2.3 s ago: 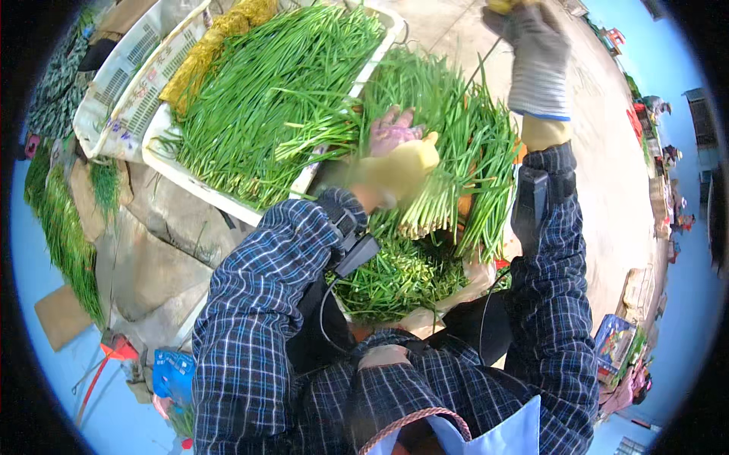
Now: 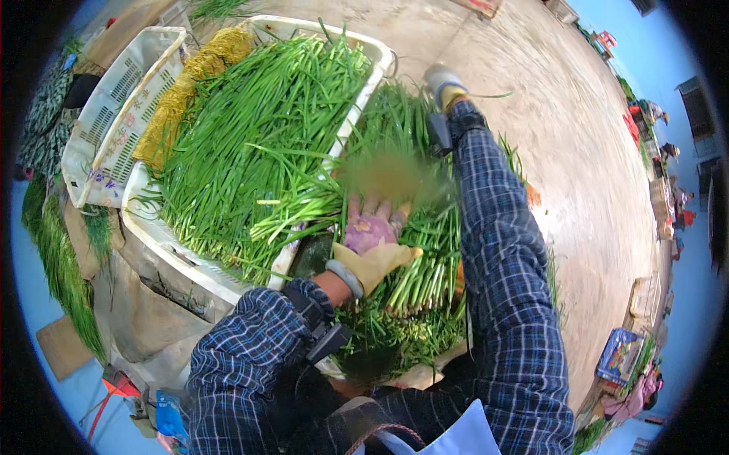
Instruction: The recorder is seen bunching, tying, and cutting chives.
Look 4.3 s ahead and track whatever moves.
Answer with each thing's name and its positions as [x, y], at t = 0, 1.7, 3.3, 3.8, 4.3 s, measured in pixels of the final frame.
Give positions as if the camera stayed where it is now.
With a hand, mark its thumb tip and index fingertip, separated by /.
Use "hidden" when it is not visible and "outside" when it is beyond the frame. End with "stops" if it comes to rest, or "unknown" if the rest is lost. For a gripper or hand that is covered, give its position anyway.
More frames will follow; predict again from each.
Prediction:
handful of long green chives: hidden hidden [362, 211] [327, 197] [357, 241]
left hand: [418, 254]/[402, 201] [255, 229]/[254, 179] unknown
right hand: [425, 77]/[432, 78] [606, 304]/[606, 301] [405, 275]/[425, 230] [406, 306]/[425, 270] [399, 293]/[395, 276]

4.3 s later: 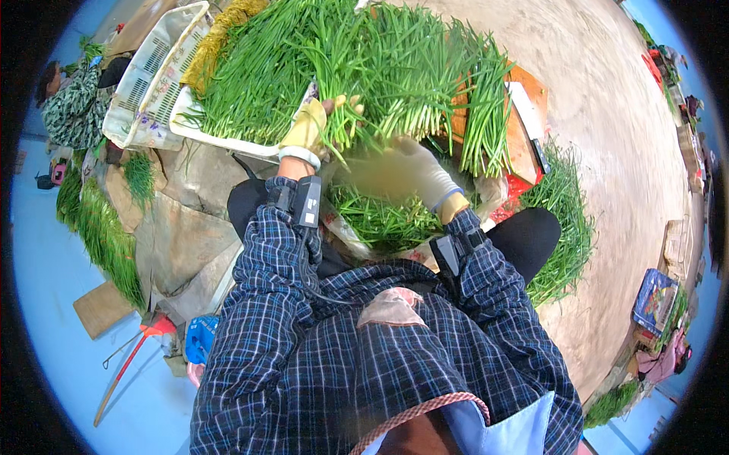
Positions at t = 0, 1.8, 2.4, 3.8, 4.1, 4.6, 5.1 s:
handful of long green chives: [335, 82] hidden [347, 88] [335, 75] [372, 97] [368, 95] [341, 90]
left hand: [328, 89]/[350, 94] [365, 126]/[377, 128] [354, 105]/[362, 75] [347, 75]/[364, 77] [391, 109]/[395, 115] [373, 105]/[394, 105] [353, 92]/[366, 80]
right hand: [390, 147]/[389, 143] [660, 116]/[656, 112] [553, 142]/[552, 131] [544, 141]/[542, 141] [411, 172]/[420, 167] [408, 144]/[421, 143] [504, 137]/[511, 139]

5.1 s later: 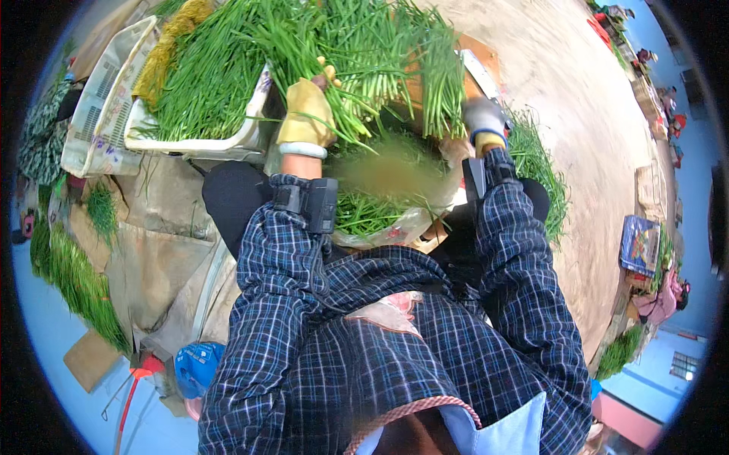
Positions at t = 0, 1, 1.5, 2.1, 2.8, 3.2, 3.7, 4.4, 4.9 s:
handful of long green chives: [308, 66] [310, 71] [293, 82] [306, 81] [297, 85] [320, 84] [329, 80] [361, 86] [363, 121]
left hand: [319, 68]/[331, 54] [335, 67]/[324, 84] [288, 65]/[296, 64] [309, 65]/[326, 70] [289, 67]/[303, 64] [327, 78]/[342, 71] [352, 109]/[370, 110] [342, 109]/[345, 103] [351, 93]/[378, 91]
right hand: [473, 101]/[479, 103] [385, 141]/[405, 103] [416, 154]/[423, 142] [434, 84]/[417, 93] [385, 139]/[392, 133] [386, 102]/[367, 94] [356, 75]/[378, 56] [385, 131]/[378, 116] [388, 155]/[366, 152]

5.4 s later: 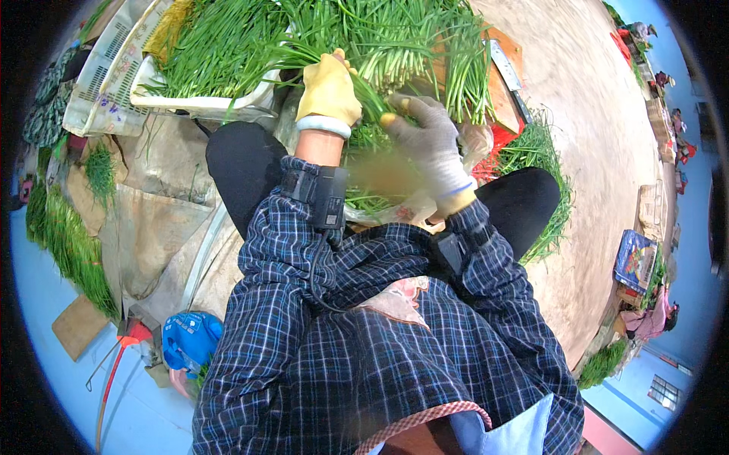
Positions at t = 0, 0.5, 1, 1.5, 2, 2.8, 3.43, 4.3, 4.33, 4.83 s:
handful of long green chives: [347, 77] [330, 73] [356, 67] [335, 81] [337, 74] [328, 69] [329, 74] [335, 70] [342, 69] [347, 65]
left hand: [330, 50]/[343, 52] [292, 41]/[304, 43] [338, 40]/[350, 39] [310, 46]/[322, 46] [308, 41]/[321, 38] [280, 43]/[291, 41] [320, 58]/[317, 54] [321, 63]/[322, 58] [321, 61]/[322, 56] [320, 52]/[334, 57]
right hand: [390, 117]/[399, 93] [463, 123]/[454, 113] [409, 84]/[409, 81] [443, 93]/[427, 85] [393, 88]/[404, 69] [411, 118]/[430, 89] [389, 102]/[393, 90] [411, 101]/[399, 102] [415, 102]/[405, 103] [413, 113]/[457, 56]

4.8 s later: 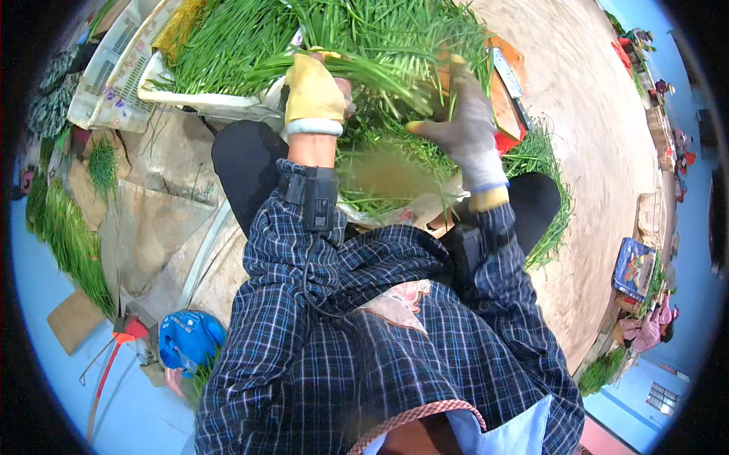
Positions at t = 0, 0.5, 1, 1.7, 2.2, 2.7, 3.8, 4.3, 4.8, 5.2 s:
handful of long green chives: [347, 68] [401, 56] [378, 71] [371, 66] [409, 66] [385, 59] [385, 80] [419, 87] [440, 57] [409, 52]
left hand: [321, 56]/[335, 61] [326, 41]/[363, 45] [349, 87]/[357, 92] [371, 105]/[373, 103] [341, 76]/[349, 76] [351, 76]/[363, 78] [360, 96]/[359, 102] [307, 65]/[318, 62] [400, 113]/[392, 117] [417, 48]/[423, 51]
right hand: [413, 115]/[455, 59] [408, 104]/[404, 107] [399, 118]/[394, 123] [381, 105]/[386, 95] [412, 108]/[410, 104] [393, 98]/[394, 89] [396, 125]/[390, 126] [438, 125]/[434, 126] [440, 103]/[437, 105] [414, 152]/[419, 136]

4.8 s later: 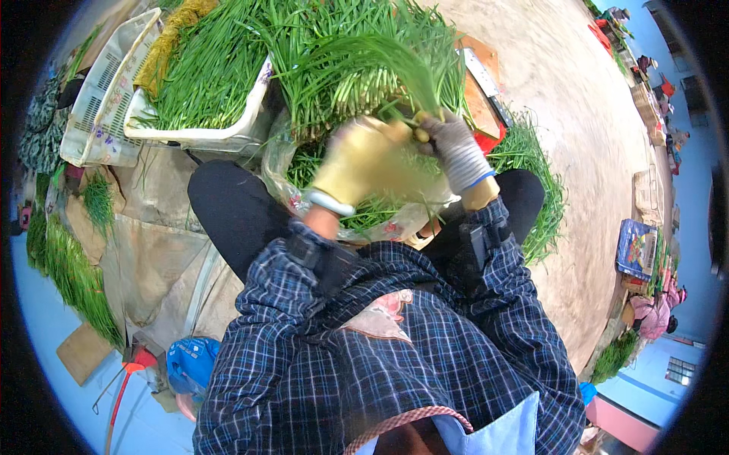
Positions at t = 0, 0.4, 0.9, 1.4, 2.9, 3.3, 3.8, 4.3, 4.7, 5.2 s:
handful of long green chives: [410, 68] [374, 69] [420, 35] [431, 42] [459, 62] [444, 29] stops
bundle of trimmed chives: [448, 77] [448, 77] [448, 77] [435, 47] [461, 64] [447, 29] stops
left hand: [375, 128]/[369, 132] [386, 62]/[392, 65] [454, 76]/[458, 67] [454, 68]/[447, 66] [383, 86]/[379, 67] [367, 89]/[354, 75] [369, 83]/[348, 67] [410, 61]/[410, 49] [373, 133]/[373, 123] [419, 50]/[417, 35]
right hand: [416, 114]/[414, 116] [394, 165]/[399, 149] [446, 129]/[455, 124] [438, 95]/[459, 81] [441, 89]/[443, 86] [397, 39]/[407, 29] outside [393, 1]/outside [308, 47]/[319, 35] outside

